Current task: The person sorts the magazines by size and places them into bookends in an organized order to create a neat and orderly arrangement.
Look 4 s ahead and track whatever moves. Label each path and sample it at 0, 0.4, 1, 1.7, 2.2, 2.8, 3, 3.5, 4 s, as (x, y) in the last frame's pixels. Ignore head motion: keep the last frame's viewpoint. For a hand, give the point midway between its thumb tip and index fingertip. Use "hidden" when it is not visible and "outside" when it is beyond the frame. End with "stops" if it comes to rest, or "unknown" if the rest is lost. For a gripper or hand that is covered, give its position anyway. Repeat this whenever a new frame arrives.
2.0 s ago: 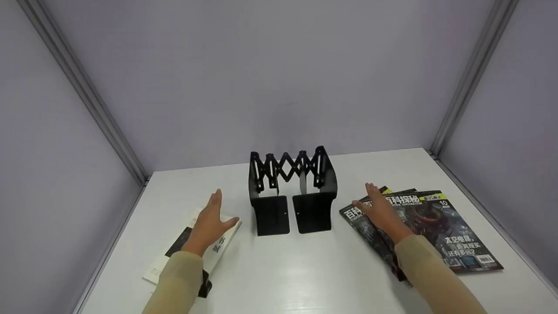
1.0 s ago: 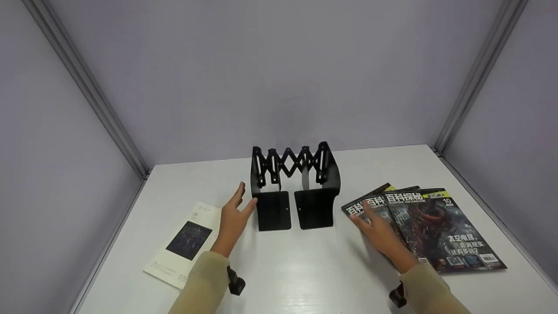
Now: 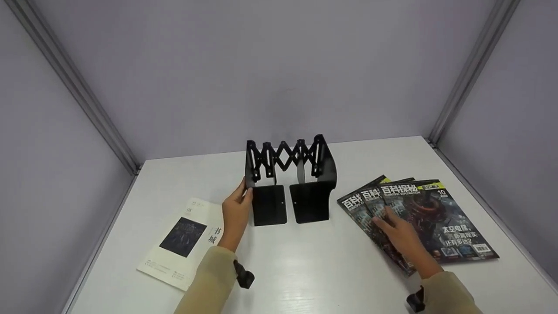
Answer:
right hand: (380, 209) (394, 211) (403, 221) (406, 224) (409, 238) (413, 239) (415, 238) (421, 236) (427, 235)

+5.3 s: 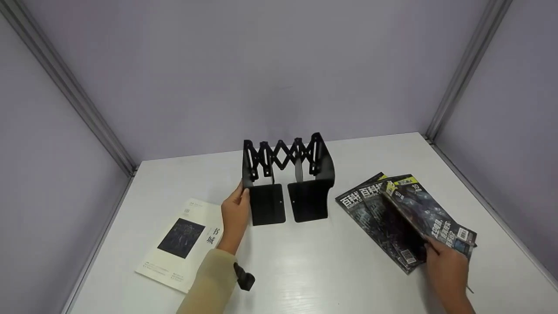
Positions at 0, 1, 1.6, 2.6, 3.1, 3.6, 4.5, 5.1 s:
dark science magazine with green back cover: (427, 218) (403, 208) (398, 199) (388, 199) (383, 199) (369, 202) (341, 188) (327, 179)
right hand: (425, 237) (420, 231) (419, 228) (416, 229) (416, 232) (402, 233) (366, 211) (348, 202)

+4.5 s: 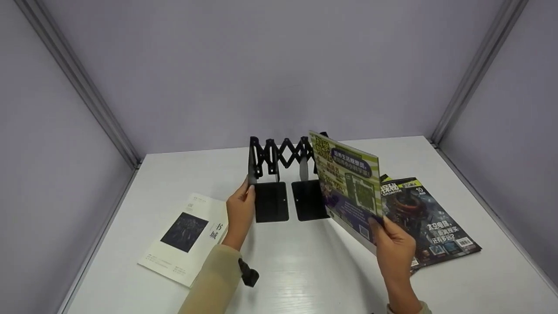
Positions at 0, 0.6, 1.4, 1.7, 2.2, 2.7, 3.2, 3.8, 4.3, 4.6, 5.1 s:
dark science magazine with green back cover: (347, 188) (333, 178) (323, 171) (319, 170) (313, 171) (310, 172) (309, 173) stops
right hand: (372, 212) (353, 202) (338, 194) (330, 195) (322, 198) (317, 200) (317, 201) (314, 201) (312, 204) (315, 207) (335, 211)

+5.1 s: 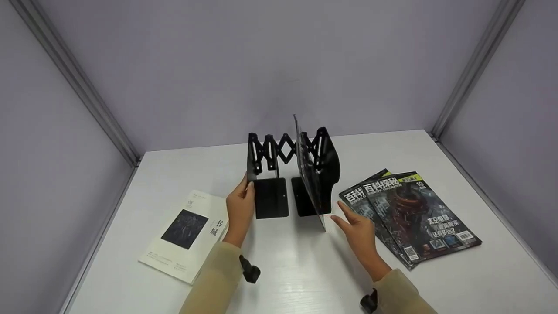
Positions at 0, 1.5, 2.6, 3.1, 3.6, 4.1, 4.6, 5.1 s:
right hand: (335, 206) (387, 220) (388, 230) (391, 228) (391, 233) (392, 235) (398, 232) (406, 226)

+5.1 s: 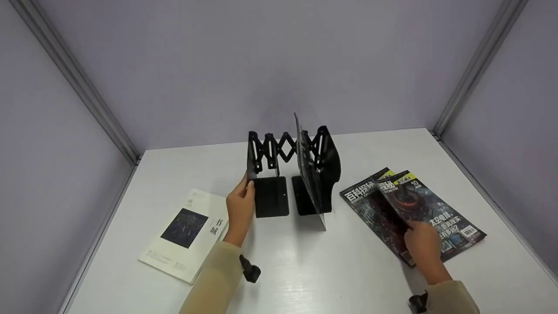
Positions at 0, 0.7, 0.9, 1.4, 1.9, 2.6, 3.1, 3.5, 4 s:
dark science magazine with green back cover: (427, 214) (421, 212) (413, 207) (403, 195) (405, 190) (404, 189) (401, 187) (400, 186) hidden
right hand: (407, 225) (421, 229) (420, 227) (419, 224) (423, 223) (425, 223) stops

